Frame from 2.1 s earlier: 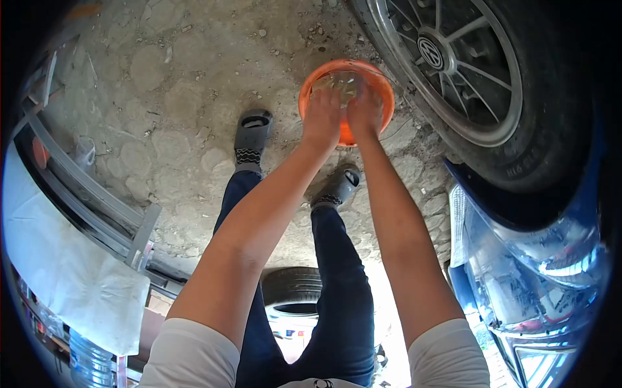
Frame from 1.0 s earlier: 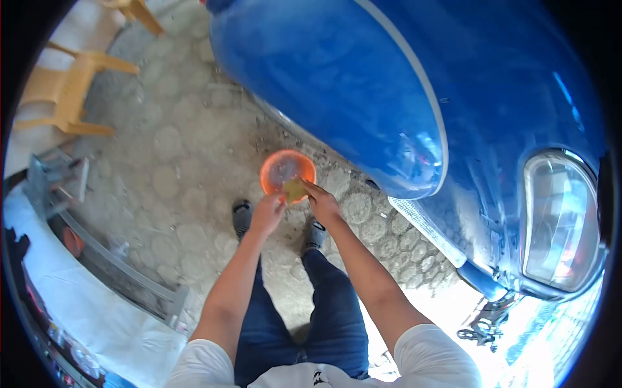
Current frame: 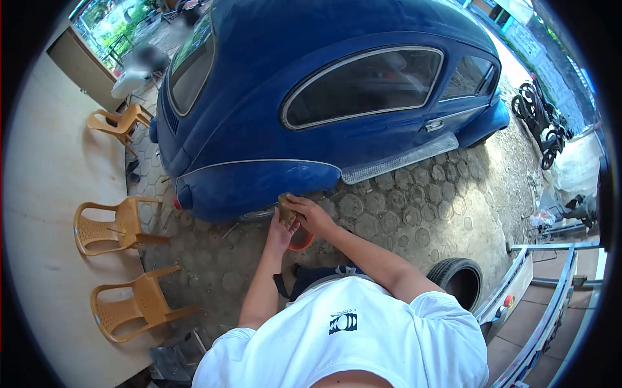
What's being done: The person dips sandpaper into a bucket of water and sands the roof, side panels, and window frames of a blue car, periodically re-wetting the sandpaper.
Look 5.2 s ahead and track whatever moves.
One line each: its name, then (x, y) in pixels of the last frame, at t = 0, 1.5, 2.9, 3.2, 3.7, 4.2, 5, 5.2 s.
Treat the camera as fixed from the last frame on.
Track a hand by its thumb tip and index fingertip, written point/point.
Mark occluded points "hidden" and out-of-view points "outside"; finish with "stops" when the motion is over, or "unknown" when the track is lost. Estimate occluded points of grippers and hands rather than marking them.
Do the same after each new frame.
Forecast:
olive-brown sandpaper sheet: (286, 209) (447, 131) (448, 20) (448, 24) (448, 22) (432, 6) (443, 15) (447, 22)
left hand: (274, 208)/(287, 206) (451, 128)/(446, 132) (411, 5)/outside (434, 12)/(428, 6) (439, 11)/(428, 3) (432, 7)/outside stops
right hand: (299, 214)/(286, 203) (454, 124)/(440, 122) (440, 14)/(443, 6) (440, 23)/(439, 11) (444, 21)/(446, 10) (427, 2)/outside (433, 10)/outside (444, 22)/(440, 10)

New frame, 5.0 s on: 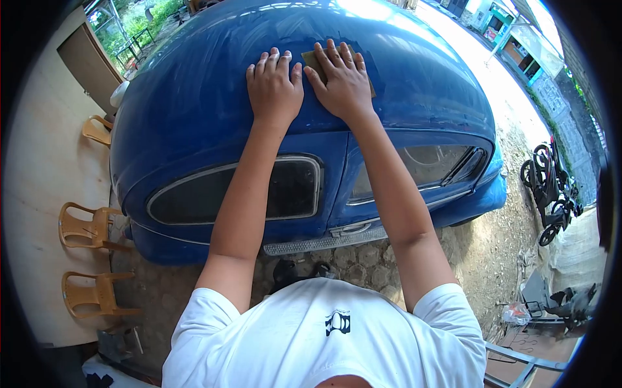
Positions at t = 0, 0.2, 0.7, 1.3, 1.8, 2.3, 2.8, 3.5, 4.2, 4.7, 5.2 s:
olive-brown sandpaper sheet: (338, 76) (335, 92) (402, 99) (365, 72) (399, 61) (409, 73) (439, 91) (458, 115) (418, 127) (429, 128) (466, 129)
left hand: (297, 67)/(285, 53) (297, 69)/(286, 54) (305, 73)/(286, 55) (351, 77)/(330, 55) (338, 74)/(324, 58) (403, 78)/(400, 65) (401, 75)/(388, 60) (401, 74)/(389, 61) (404, 80)/(391, 63) (408, 82)/(391, 64) (423, 89)/(398, 68)
right hand: (308, 72)/(318, 45) (320, 95)/(326, 67) (389, 87)/(405, 71) (352, 70)/(358, 50) (390, 47)/(395, 37) (396, 66)/(398, 49) (432, 92)/(433, 73) (449, 109)/(458, 93) (412, 138)/(409, 124) (423, 135)/(424, 125) (465, 133)/(465, 127)

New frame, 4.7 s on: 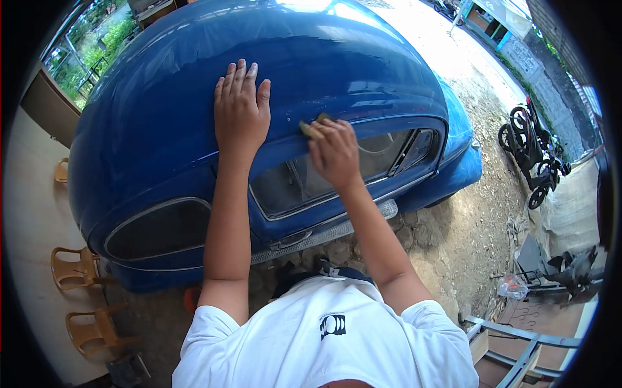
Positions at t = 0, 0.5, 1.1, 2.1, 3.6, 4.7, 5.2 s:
olive-brown sandpaper sheet: (317, 128) (387, 112) (447, 118) (449, 111) (417, 94) (407, 103) (464, 87)
left hand: (270, 82)/(253, 65) (301, 81)/(266, 65) (405, 84)/(395, 66) (426, 97)/(409, 67) (371, 63)/(362, 52) (358, 66)/(336, 47) (378, 68)/(345, 47)
right hand: (310, 139)/(310, 126) (386, 118)/(385, 109) (447, 120)/(443, 120) (449, 112)/(446, 109) (413, 107)/(408, 88) (411, 105)/(408, 84) (465, 92)/(463, 82)

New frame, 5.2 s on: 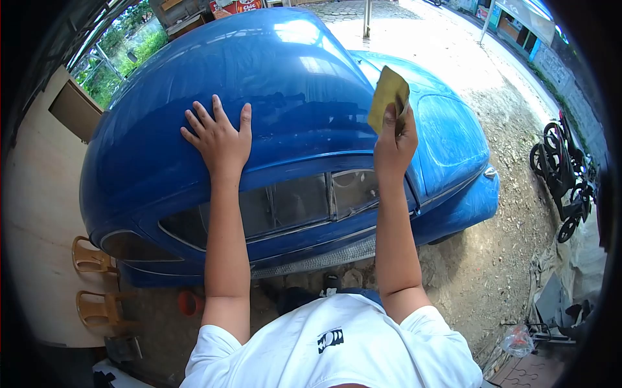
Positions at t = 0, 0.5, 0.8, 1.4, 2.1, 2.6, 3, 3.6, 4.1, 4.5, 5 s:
olive-brown sandpaper sheet: (389, 100) (341, 115) (351, 95) (364, 89) (276, 120) (297, 94) (235, 109) (248, 89) (279, 76) (331, 78) (348, 74)
left hand: (248, 109)/(211, 97) (307, 97)/(284, 75) (305, 95)/(285, 75) (300, 93)/(274, 78) (218, 107)/(205, 98) (191, 110)/(191, 111) (175, 115)/(178, 110) (175, 110)/(179, 111) (169, 116)/(156, 112) (188, 118)/(184, 105) (288, 96)/(276, 77)
right hand: (386, 108)/(390, 91) (332, 111)/(348, 89) (335, 94)/(354, 77) (361, 86)/(366, 75) (266, 126)/(263, 100) (300, 88)/(308, 69) (241, 90)/(249, 80) (226, 90)/(254, 64) (266, 72)/(279, 57) (325, 78)/(334, 61) (345, 71)/(351, 60)

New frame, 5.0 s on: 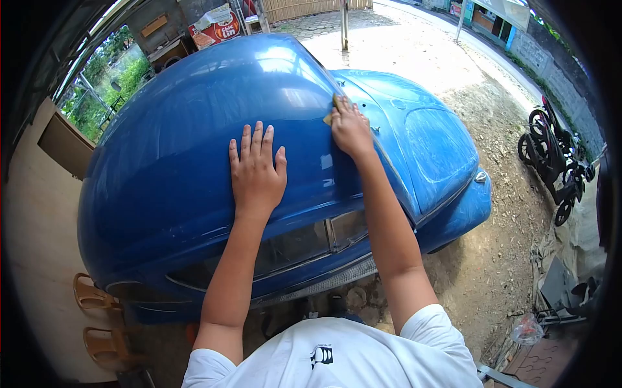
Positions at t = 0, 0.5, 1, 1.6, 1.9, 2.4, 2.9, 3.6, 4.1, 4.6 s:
olive-brown sandpaper sheet: (337, 113) (284, 133) (221, 152) (176, 164) (157, 178) (134, 229) (121, 226) (148, 196) (162, 192) (143, 188)
left hand: (282, 149)/(267, 128) (259, 148)/(235, 135) (156, 180)/(148, 168) (115, 210)/(121, 193) (123, 219)/(119, 202) (115, 227)/(112, 211) (105, 237)/(99, 223) stops
right hand: (334, 111)/(339, 96) (265, 137)/(264, 113) (204, 160)/(202, 134) (168, 170)/(170, 145) (149, 185)/(151, 160) (129, 228)/(125, 205) (115, 229)/(112, 207) (130, 190)/(151, 173) (152, 181)/(177, 153) (129, 199)/(147, 166)

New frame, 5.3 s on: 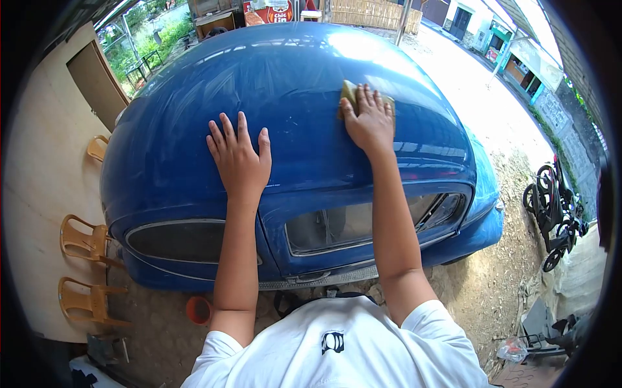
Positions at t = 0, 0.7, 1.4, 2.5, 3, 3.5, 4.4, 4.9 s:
olive-brown sandpaper sheet: (362, 103) (297, 102) (234, 119) (261, 310) (251, 329) (198, 337) (199, 306) hidden
left hand: (265, 132)/(238, 114) (225, 133)/(212, 121) (189, 146)/(181, 132) (250, 314)/(246, 302) (242, 330)/(240, 321) (195, 343)/(195, 339) (199, 316)/(192, 313) (211, 314)/(213, 315)
right hand: (346, 100)/(363, 84) (291, 105)/(292, 86) (218, 130)/(219, 109) (273, 331)/(269, 295) (260, 328)/(256, 322) (195, 335)/(198, 333) (207, 313)/(199, 309) (213, 311)/(213, 310)

